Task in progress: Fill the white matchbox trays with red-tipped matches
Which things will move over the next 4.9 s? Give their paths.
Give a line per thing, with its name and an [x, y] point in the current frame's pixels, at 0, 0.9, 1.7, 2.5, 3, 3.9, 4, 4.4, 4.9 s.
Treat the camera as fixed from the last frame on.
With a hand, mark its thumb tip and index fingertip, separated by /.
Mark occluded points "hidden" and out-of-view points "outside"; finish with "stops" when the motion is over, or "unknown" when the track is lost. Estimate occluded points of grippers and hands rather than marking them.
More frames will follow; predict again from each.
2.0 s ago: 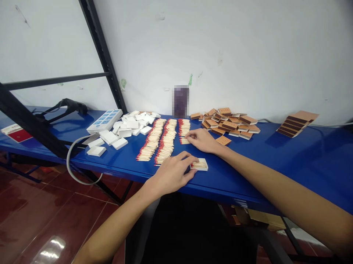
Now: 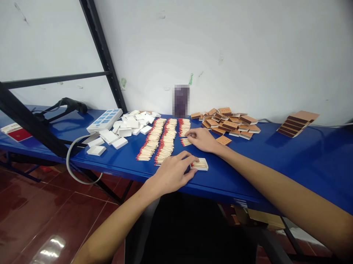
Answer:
bunch of red-tipped matches: [185, 142] [185, 141] [185, 141] [187, 143] [188, 145] [189, 146] [189, 147] stops
left hand: [196, 169]/[198, 164] [195, 170]/[198, 164] [194, 169]/[198, 162] [195, 169]/[198, 163] [194, 169]/[197, 162] [193, 168]/[190, 167] [193, 168]/[191, 165] [194, 169]/[195, 162] [193, 169]/[190, 162]
right hand: [191, 137]/[185, 138] [190, 138]/[184, 138] [189, 137]/[184, 139] [191, 137]/[187, 140] [189, 149]/[187, 143] [190, 150]/[183, 143] [191, 151]/[183, 144] [191, 152]/[186, 148] [193, 151]/[184, 148]

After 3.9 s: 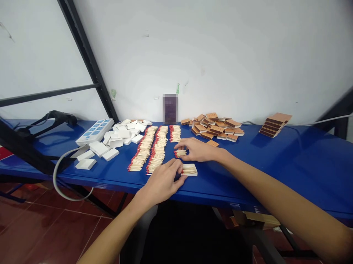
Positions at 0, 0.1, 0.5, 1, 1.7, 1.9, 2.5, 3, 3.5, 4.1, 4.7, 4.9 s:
bunch of red-tipped matches: [180, 153] [181, 154] [182, 154] [183, 155] [183, 155] [184, 157] [186, 167] [187, 166] [189, 168] stops
left hand: [184, 175]/[181, 175] [184, 175]/[182, 173] [185, 176]/[186, 169] [185, 176]/[181, 170] [184, 176]/[178, 174] [184, 175]/[178, 174] [184, 175]/[178, 168] [185, 175]/[187, 166] [186, 175]/[190, 169] [186, 176]/[190, 169] [186, 177]/[184, 167] [186, 176]/[186, 166]
right hand: [181, 157]/[175, 150] [182, 158]/[175, 151] [182, 159]/[177, 155] [184, 158]/[175, 155] [186, 157]/[177, 155] [186, 157]/[179, 155] [188, 170]/[181, 168] [186, 160]/[179, 162] [188, 162]/[179, 166] [185, 166]/[181, 168] [191, 170]/[195, 168] [187, 164]/[192, 163]

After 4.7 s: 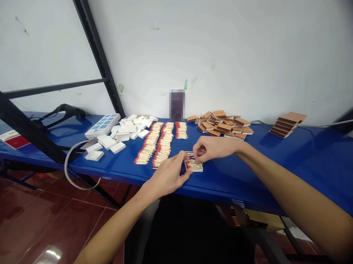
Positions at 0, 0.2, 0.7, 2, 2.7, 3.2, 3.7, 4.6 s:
left hand: [191, 172]/[190, 162] [191, 171]/[192, 162] [189, 167]/[197, 165] [192, 172]/[196, 164] [191, 171]/[195, 167] [191, 171]/[196, 164] [191, 170]/[195, 165] [190, 169]/[193, 159]
right hand: [197, 165]/[201, 164] [193, 159]/[198, 159] [200, 158]/[199, 155] [194, 155]/[196, 155] [196, 156]/[197, 156] [194, 151]/[193, 153] [195, 152]/[194, 152] [201, 156]/[201, 155]

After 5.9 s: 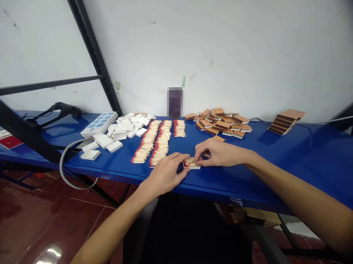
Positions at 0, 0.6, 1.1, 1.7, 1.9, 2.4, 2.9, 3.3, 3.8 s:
brown matchbox sleeve: [218, 139] [218, 139] [218, 139] [218, 139] [218, 139] [218, 139] [216, 141] [215, 142] [203, 160]
right hand: [197, 165]/[196, 167] [195, 167]/[196, 168] [193, 161]/[196, 161] [192, 162]/[196, 160] [191, 162]/[194, 160] [191, 161]/[193, 162] [202, 147]/[199, 149] [220, 146]/[208, 141] [199, 168]/[188, 151]

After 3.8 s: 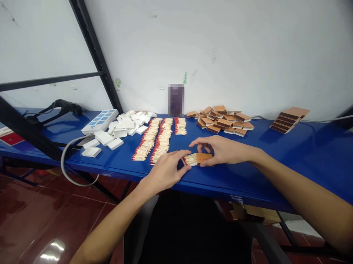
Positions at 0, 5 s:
brown matchbox sleeve: [204, 158] [297, 110]
right hand: [201, 166]/[189, 148] [160, 131]/[158, 125]

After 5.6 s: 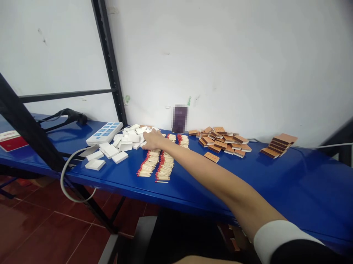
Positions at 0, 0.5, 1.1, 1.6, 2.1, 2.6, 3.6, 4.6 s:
white matchbox tray: [145, 142] [158, 143] [196, 171] [194, 172] [197, 172] [195, 173] stops
bunch of red-tipped matches: hidden hidden [185, 148] [184, 148] [183, 151] [185, 156] stops
right hand: [141, 148]/[145, 139] [159, 149]/[154, 140] [197, 155]/[189, 150] [184, 151]/[183, 147] [184, 152]/[186, 155] [186, 158]/[185, 161] [190, 160]/[190, 162] [189, 162]/[190, 164]

